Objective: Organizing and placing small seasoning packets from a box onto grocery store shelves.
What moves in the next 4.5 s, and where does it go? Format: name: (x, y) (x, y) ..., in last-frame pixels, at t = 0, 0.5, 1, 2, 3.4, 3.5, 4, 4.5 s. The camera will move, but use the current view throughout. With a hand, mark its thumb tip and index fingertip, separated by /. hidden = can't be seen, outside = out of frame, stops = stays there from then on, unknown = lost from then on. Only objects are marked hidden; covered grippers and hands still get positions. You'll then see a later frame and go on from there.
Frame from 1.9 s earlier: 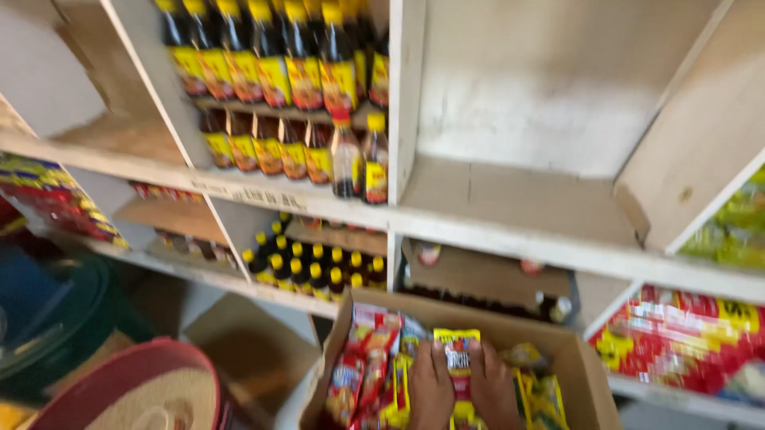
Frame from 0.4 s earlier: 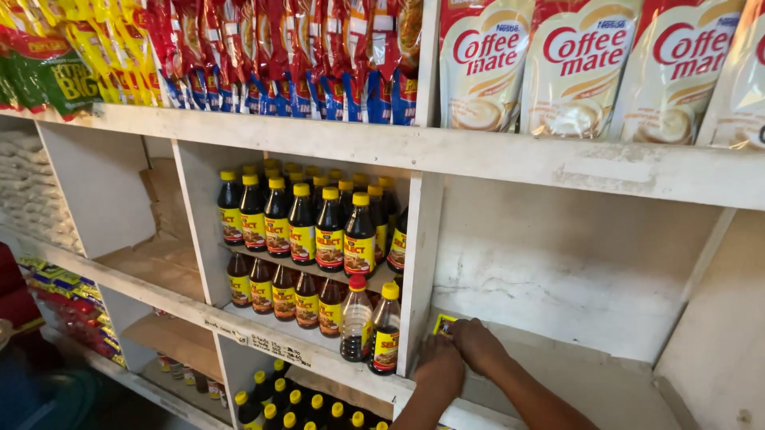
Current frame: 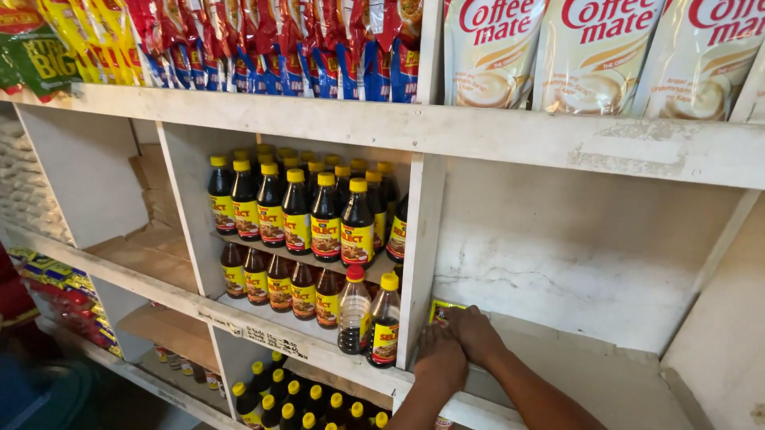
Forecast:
red and yellow seasoning packet: (443, 315) (441, 317) (442, 319) (442, 316) (450, 333) stops
left hand: (457, 361)/(443, 323) (451, 348)/(445, 339) (448, 345)/(445, 342) (446, 344)/(442, 341) outside outside outside outside
right hand: (447, 330)/(448, 315) (445, 339)/(445, 312) (447, 351)/(440, 322) (437, 340)/(433, 312) outside outside outside outside

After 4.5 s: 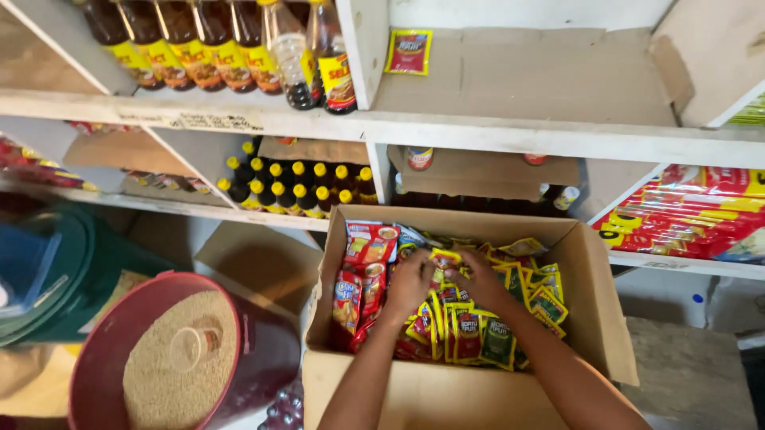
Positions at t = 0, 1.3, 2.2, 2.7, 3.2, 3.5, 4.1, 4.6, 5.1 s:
red and yellow seasoning packet: (446, 265) (462, 295) (470, 298) (458, 283) (449, 226) (436, 129) (405, 84) (398, 89) (388, 80)
left hand: (433, 262)/(433, 258) (463, 283)/(464, 284) (481, 311)/(483, 296) (453, 276)/(457, 276) (430, 215)/(435, 227) (409, 124)/(404, 110) (392, 116)/(391, 110) (429, 132)/(404, 107) (433, 94)/(420, 72)
right hand: (447, 273)/(453, 249) (463, 262)/(469, 268) (470, 256)/(479, 263) (471, 269)/(466, 275) (465, 208)/(456, 215) (452, 106)/(447, 126) (415, 71)/(415, 86) (408, 93)/(402, 71) (395, 42)/(389, 57)

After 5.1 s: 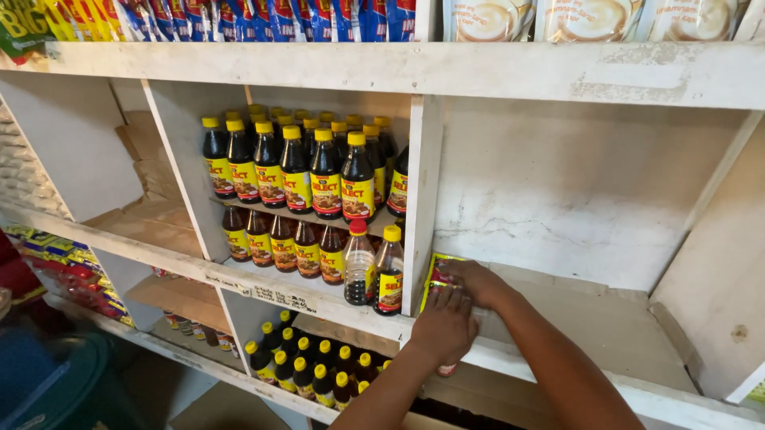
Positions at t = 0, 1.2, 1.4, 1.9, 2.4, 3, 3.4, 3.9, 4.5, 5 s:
red and yellow seasoning packet: (438, 295) (436, 296) (434, 297) (435, 297) (438, 302) (437, 309) (436, 311) hidden hidden (445, 307)
left hand: (476, 320)/(466, 297) (467, 330)/(454, 303) (466, 331)/(454, 303) (466, 333)/(454, 305) (470, 341)/(452, 314) (469, 350)/(443, 323) (471, 350)/(433, 352) (456, 309)/(453, 286) (457, 309)/(452, 277) outside
right hand: (446, 267)/(439, 274) (446, 285)/(440, 268) (446, 288)/(438, 267) (446, 290)/(438, 268) (443, 287)/(436, 268) (437, 289)/(439, 269) (435, 287)/(440, 267) (454, 288)/(448, 266) (452, 282)/(448, 266) outside

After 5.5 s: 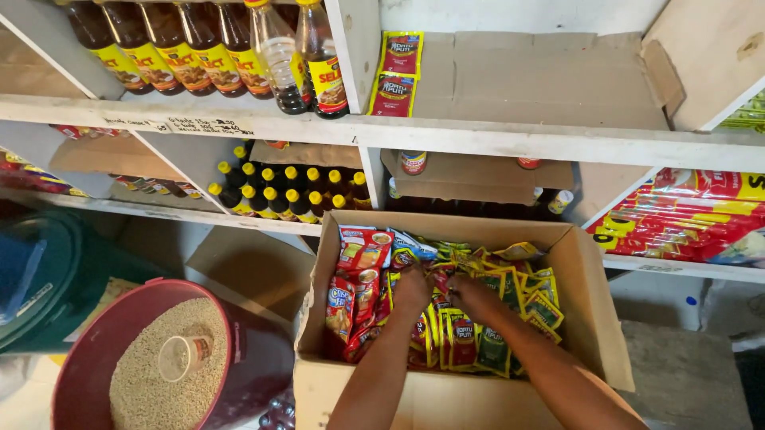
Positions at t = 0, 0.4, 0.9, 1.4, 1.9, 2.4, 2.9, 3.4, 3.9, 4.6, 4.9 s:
red and yellow seasoning packet: (441, 284) (453, 282) (460, 286) (456, 285) (458, 286) (459, 286) (450, 275) (434, 189) (408, 56) (391, 47) (385, 45)
left hand: (434, 274)/(422, 270) (444, 282)/(444, 282) (460, 275)/(455, 278) (452, 268)/(447, 277) (445, 263)/(443, 272) (443, 264)/(447, 280) (431, 271)/(433, 272) (413, 198)/(416, 190) (384, 74)/(386, 52) (397, 64)/(386, 45) (401, 85)/(390, 65)
right hand: (448, 300)/(448, 292) (466, 270)/(458, 286) (466, 263)/(473, 259) (468, 259)/(473, 268) (465, 261)/(467, 267) (470, 258)/(474, 266) (465, 264)/(462, 268) (455, 182)/(453, 170) (427, 50)/(421, 44) (412, 43)/(408, 43) (398, 43)/(397, 36)

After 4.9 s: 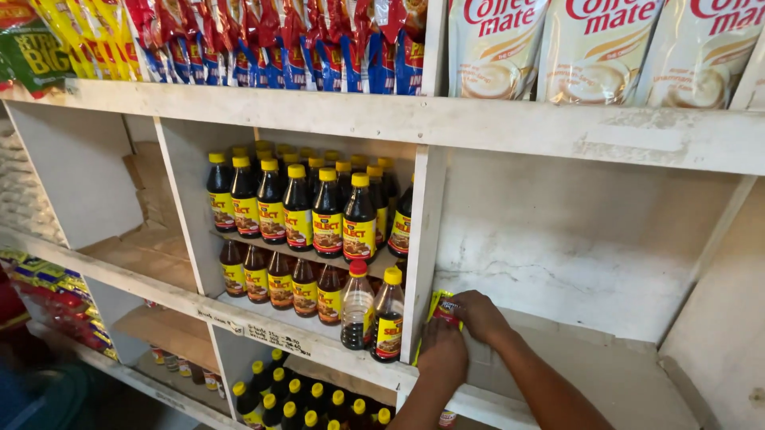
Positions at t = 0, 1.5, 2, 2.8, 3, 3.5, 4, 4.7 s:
left hand: (456, 345)/(448, 325) (466, 361)/(460, 349) (467, 361)/(454, 325) outside outside outside outside outside
right hand: (456, 311)/(455, 305) (471, 322)/(463, 310) (456, 322)/(442, 309) outside outside outside outside outside

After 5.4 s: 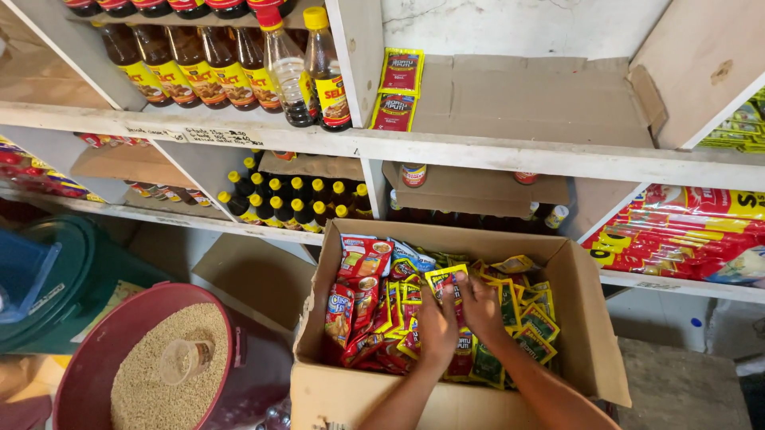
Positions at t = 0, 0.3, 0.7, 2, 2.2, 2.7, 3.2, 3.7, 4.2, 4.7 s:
red and yellow seasoning packet: (451, 295) (450, 296) (451, 300) (396, 95) (393, 102) (384, 107) (381, 105) (380, 105) (385, 107) (384, 113)
left hand: (448, 287)/(441, 295) (441, 285)/(438, 293) (450, 300)/(440, 302) (378, 112)/(377, 114) (371, 119)/(370, 111) (408, 137)/(386, 115) (424, 134)/(396, 126) (424, 124)/(400, 101) (424, 135)/(396, 119) (427, 211)/(428, 201)
right hand: (459, 274)/(455, 285) (461, 273)/(457, 280) (460, 277)/(459, 284) (414, 60)/(410, 73) (411, 72)/(406, 81) (400, 85)/(405, 81) (392, 91)/(393, 85) (398, 91)/(395, 86) (403, 96)/(395, 91) (457, 191)/(439, 184)

